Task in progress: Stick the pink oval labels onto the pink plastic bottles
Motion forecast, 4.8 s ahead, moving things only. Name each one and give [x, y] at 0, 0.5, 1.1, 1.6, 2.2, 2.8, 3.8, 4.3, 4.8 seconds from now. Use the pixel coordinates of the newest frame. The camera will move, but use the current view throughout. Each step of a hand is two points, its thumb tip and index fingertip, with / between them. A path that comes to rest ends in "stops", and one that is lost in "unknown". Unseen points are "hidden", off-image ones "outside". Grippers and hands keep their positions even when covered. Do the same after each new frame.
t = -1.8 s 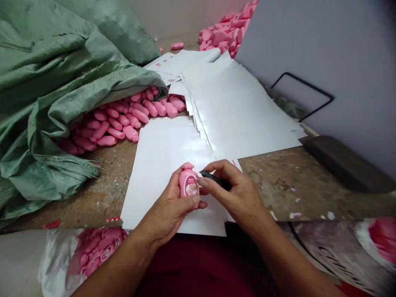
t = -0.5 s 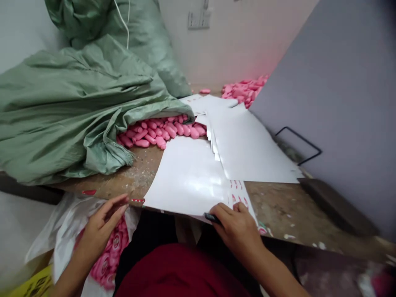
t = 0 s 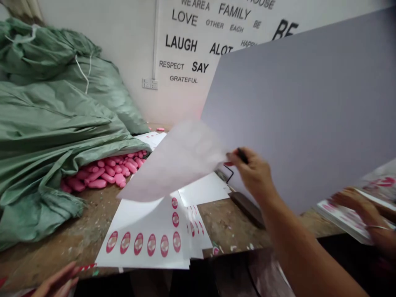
black pen-like tool: [242, 155] [229, 185] [217, 212] [180, 229] [182, 228] [183, 227] [183, 230] hidden hidden
empty white backing sheet: [176, 161] [192, 170] [196, 176] stops
pink plastic bottle: [97, 184] [97, 184] [97, 184] [97, 184] [97, 184] [97, 184] [97, 184] [97, 184] [120, 198]
pink oval label: [165, 245] [165, 245] [165, 245] [165, 245] [165, 245] [165, 245] [174, 238] [171, 237] [168, 235]
right hand: [229, 154]/[231, 160] [216, 182]/[214, 184] [209, 210]/[209, 207] [179, 230]/[175, 229] [182, 227]/[179, 230] [183, 225]/[180, 227] [180, 229]/[180, 231] unknown

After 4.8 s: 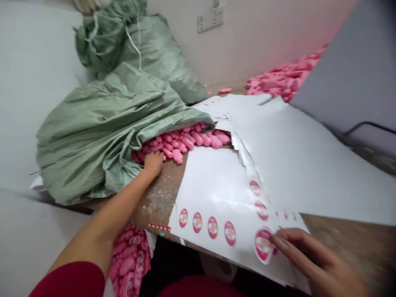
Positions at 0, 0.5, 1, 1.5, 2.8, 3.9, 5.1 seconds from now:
black pen-like tool: hidden hidden hidden hidden [255, 239] outside [266, 264]
pink plastic bottle: [180, 174] [215, 204] [227, 223] [231, 228] [232, 237] [241, 286] [234, 257]
pink oval label: [243, 237] [237, 235] [242, 235] [235, 236] [235, 241] outside [242, 272]
left hand: [169, 159]/[166, 153] [220, 213]/[216, 201] [232, 214]/[231, 206] [220, 200]/[238, 211] [220, 216]/[238, 218] [239, 262]/[249, 253] [222, 229]/[236, 229]

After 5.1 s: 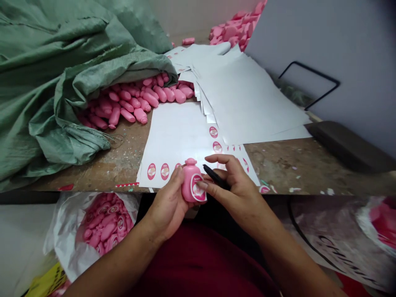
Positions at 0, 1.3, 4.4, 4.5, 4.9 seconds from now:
black pen-like tool: [216, 177] [212, 176] hidden hidden [251, 158]
pink plastic bottle: hidden hidden [116, 136] [116, 136] [100, 150]
left hand: [182, 165]/[195, 161] [187, 168]/[195, 162] [130, 104]/[127, 101] [129, 111]/[127, 104] [125, 163]/[134, 158]

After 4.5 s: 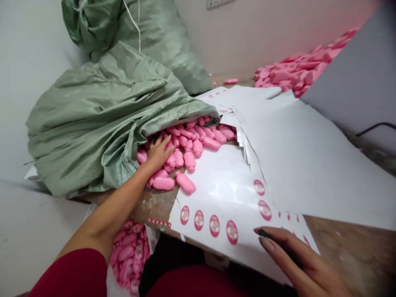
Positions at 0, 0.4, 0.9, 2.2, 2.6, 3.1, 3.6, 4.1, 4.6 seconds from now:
black pen-like tool: hidden [326, 259] [271, 236] [251, 233] [257, 236] [280, 235] [281, 233] [277, 231] [264, 227]
pink plastic bottle: [162, 183] [146, 187] hidden [233, 203] [231, 202] [231, 202] [253, 223] [251, 223] [249, 227]
pink oval label: [232, 232] [232, 232] [232, 232] [232, 232] [232, 232] [244, 231] [245, 230] [242, 229] [241, 228]
left hand: [172, 148]/[171, 141] [161, 198]/[168, 192] [147, 186]/[148, 177] [237, 202]/[229, 191] [232, 196]/[228, 189] [233, 197]/[227, 189] [237, 198]/[248, 206] [236, 201]/[247, 207] [263, 251]/[249, 209]

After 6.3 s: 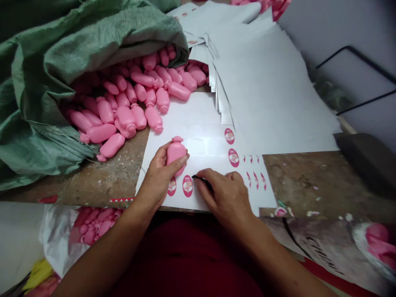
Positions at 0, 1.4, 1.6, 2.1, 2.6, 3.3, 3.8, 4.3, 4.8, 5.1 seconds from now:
black pen-like tool: [203, 181] [231, 179] [231, 179] [233, 176] [224, 176] [203, 186] [202, 184] stops
pink plastic bottle: [176, 156] [201, 184] [201, 184] [201, 182] [149, 211] hidden hidden hidden hidden hidden
pink oval label: [187, 186] [199, 187] [199, 186] [201, 184] [148, 210] hidden hidden hidden hidden hidden
pink plastic bottle: [111, 146] [111, 146] [111, 146] [111, 146] [111, 146] [120, 139] [134, 144] [151, 150] [172, 157] [169, 156]
left hand: [189, 155]/[179, 141] [186, 153]/[204, 159] [189, 157]/[204, 158] [216, 197]/[206, 164] [152, 204]/[158, 183] [119, 150]/[119, 131] unknown
right hand: [198, 177]/[197, 179] [206, 176]/[208, 183] [206, 175]/[209, 183] [212, 171]/[212, 174] [206, 175]/[212, 170] [194, 184]/[192, 185] [194, 180]/[192, 182] stops

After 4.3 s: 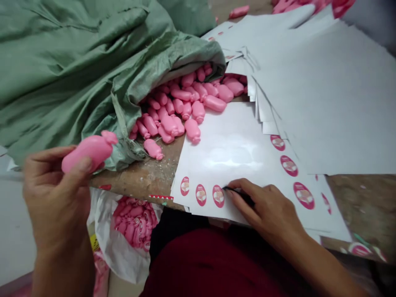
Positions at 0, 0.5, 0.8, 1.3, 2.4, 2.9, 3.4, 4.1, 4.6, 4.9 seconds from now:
black pen-like tool: [239, 194] [242, 195] [239, 194] [238, 193] [276, 192] [275, 190] [261, 185] [234, 189] [230, 199] [231, 198]
pink plastic bottle: [192, 155] [213, 163] [208, 162] [210, 162] [236, 186] [237, 187] [199, 200] hidden hidden hidden
pink oval label: [218, 196] [218, 196] [218, 196] [218, 196] [235, 194] [235, 192] [197, 205] hidden hidden hidden
right hand: [233, 189]/[230, 189] [234, 190]/[230, 190] [234, 189]/[230, 191] [231, 187]/[230, 190] [245, 184]/[246, 192] [244, 183]/[249, 192] [239, 184]/[247, 177] [226, 188]/[223, 189] [224, 195]/[221, 196] [223, 194]/[221, 195]

